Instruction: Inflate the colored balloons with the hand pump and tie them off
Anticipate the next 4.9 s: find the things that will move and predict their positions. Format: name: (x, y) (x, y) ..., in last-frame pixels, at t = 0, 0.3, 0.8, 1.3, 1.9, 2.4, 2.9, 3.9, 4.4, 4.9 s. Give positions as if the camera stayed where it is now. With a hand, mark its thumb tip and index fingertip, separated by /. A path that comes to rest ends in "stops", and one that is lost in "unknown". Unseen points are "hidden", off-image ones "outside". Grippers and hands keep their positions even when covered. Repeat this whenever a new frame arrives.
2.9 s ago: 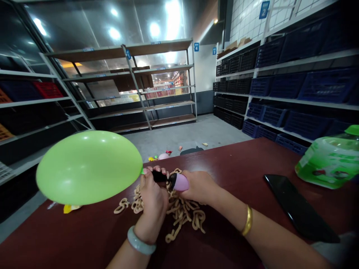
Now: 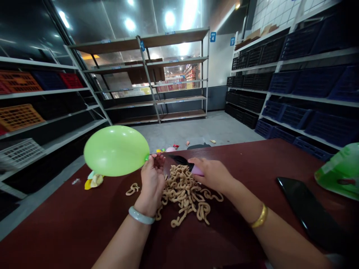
green balloon: (117, 150) (121, 148) (137, 123) (114, 138) (126, 139) (133, 134) (152, 134) (159, 125) (154, 124) (177, 136)
pink and black hand pump: (197, 170) (215, 158) (225, 162) (237, 171) stops
tan curly hook clip: hidden hidden hidden hidden hidden (165, 150) hidden hidden (161, 157) (170, 165)
left hand: (152, 154)/(154, 157) (157, 157)/(157, 162) (145, 154)/(144, 157) (139, 151)/(141, 152) (143, 152)/(146, 154) (148, 152)/(152, 155) (159, 154)/(161, 160) (164, 157)/(159, 160) (163, 157)/(160, 161) (174, 161)/(176, 163)
right hand: (194, 174)/(190, 161) (214, 164)/(213, 154) (219, 162)/(223, 155) (175, 166)/(177, 165) (172, 170)/(177, 167) (162, 150)/(167, 155) (160, 157)/(164, 159) (156, 156)/(153, 160) (163, 158)/(167, 163) (171, 161)/(169, 166)

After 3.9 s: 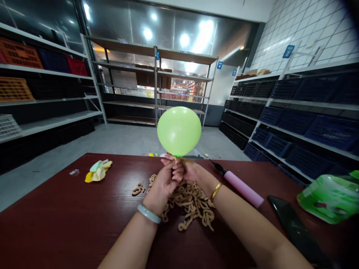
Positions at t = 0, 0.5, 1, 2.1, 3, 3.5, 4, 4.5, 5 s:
green balloon: (179, 131) (174, 130) (193, 143) (183, 135) (186, 137) (184, 136) (178, 131) (184, 135) (179, 129)
tan curly hook clip: hidden (175, 160) (184, 168) (188, 167) (190, 170) (190, 169) (188, 169) (188, 169) (186, 167)
left hand: (179, 160)/(175, 163) (178, 160)/(175, 164) (187, 165)/(187, 168) (186, 166)/(188, 170) (187, 167)/(190, 168) (188, 167)/(190, 169) (187, 167)/(189, 170) (187, 167)/(189, 168) (185, 164)/(185, 168)
right hand: (171, 159)/(166, 162) (178, 161)/(179, 167) (186, 166)/(183, 169) (190, 165)/(189, 167) (188, 168)/(191, 168) (189, 167)/(191, 167) (190, 167)/(191, 169) (188, 167)/(190, 167) (193, 162)/(194, 164)

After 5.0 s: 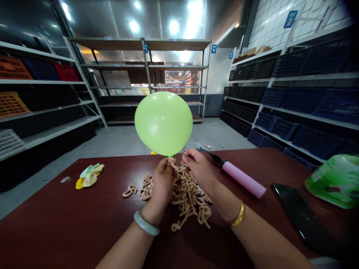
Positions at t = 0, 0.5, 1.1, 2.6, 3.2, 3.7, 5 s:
green balloon: (164, 123) (171, 131) (169, 125) (164, 128) (165, 126) (155, 123) (170, 121)

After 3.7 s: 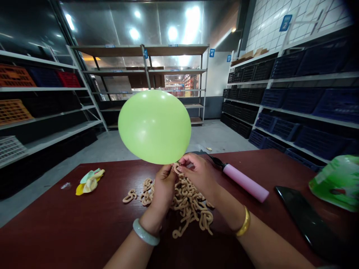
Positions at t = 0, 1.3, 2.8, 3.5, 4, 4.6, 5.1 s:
green balloon: (154, 127) (170, 125) (168, 130) (163, 135) (170, 137) (170, 132) (145, 151)
tan curly hook clip: (177, 169) (179, 169) (185, 169) (187, 170) (186, 165) hidden hidden
left hand: (179, 166)/(180, 168) (177, 166)/(179, 167) (183, 167)/(183, 173) (185, 167)/(181, 177) (182, 169)/(184, 166) (173, 165)/(176, 164) (162, 165)/(170, 162)
right hand: (179, 167)/(180, 164) (180, 159)/(179, 164) (184, 161)/(184, 164) (185, 159)/(186, 163) (183, 160)/(187, 164) (176, 140)/(177, 141) (108, 172)/(111, 172)

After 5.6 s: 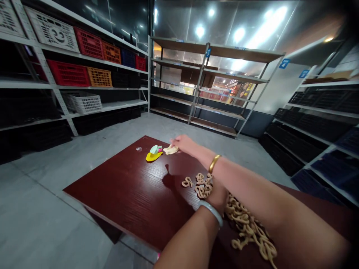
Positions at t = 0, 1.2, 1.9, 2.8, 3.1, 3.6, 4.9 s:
pink and black hand pump: hidden (330, 227) (269, 195) (278, 200) (291, 203) (297, 204) (290, 198)
pale yellow balloon: (171, 150) (216, 159) (215, 161) (220, 162) (227, 166) (229, 163) (196, 144)
left hand: (220, 165)/(229, 167) (222, 157)/(225, 155) (220, 157)/(225, 161) (236, 163)/(234, 164) (248, 170)/(243, 171) (246, 167)/(248, 164) (218, 151)/(218, 154)
right hand: (169, 143)/(172, 149) (289, 205)/(297, 201) (250, 196)/(250, 178) (255, 200)/(254, 182) (257, 201)/(254, 182) (257, 201)/(255, 183) (265, 205)/(258, 184)

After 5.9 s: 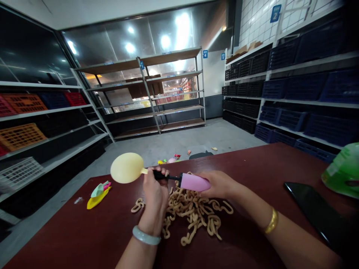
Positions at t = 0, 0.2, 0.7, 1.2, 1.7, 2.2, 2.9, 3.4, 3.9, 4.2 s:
pink and black hand pump: (195, 183) (192, 184) (202, 183) (192, 185) (197, 176) (197, 180) (202, 177) (196, 184) (202, 182) (197, 186)
pale yellow balloon: (127, 167) (133, 172) (109, 181) (132, 171) (102, 180) (138, 174) (112, 181) (137, 172) (105, 179) (131, 168)
left hand: (155, 167)/(154, 171) (163, 168)/(162, 172) (135, 170)/(134, 173) (162, 169)/(162, 175) (133, 166)/(133, 170) (168, 169)/(169, 172) (141, 165)/(140, 169) (170, 168)/(172, 173) (143, 166)/(144, 170) (169, 172)/(172, 176)
right hand: (201, 195)/(193, 177) (198, 196)/(188, 177) (207, 195)/(198, 182) (195, 198)/(189, 177) (198, 183)/(200, 171) (198, 187)/(199, 175) (200, 184)/(203, 172) (193, 191)/(196, 178) (200, 191)/(204, 181) (194, 196)/(195, 182)

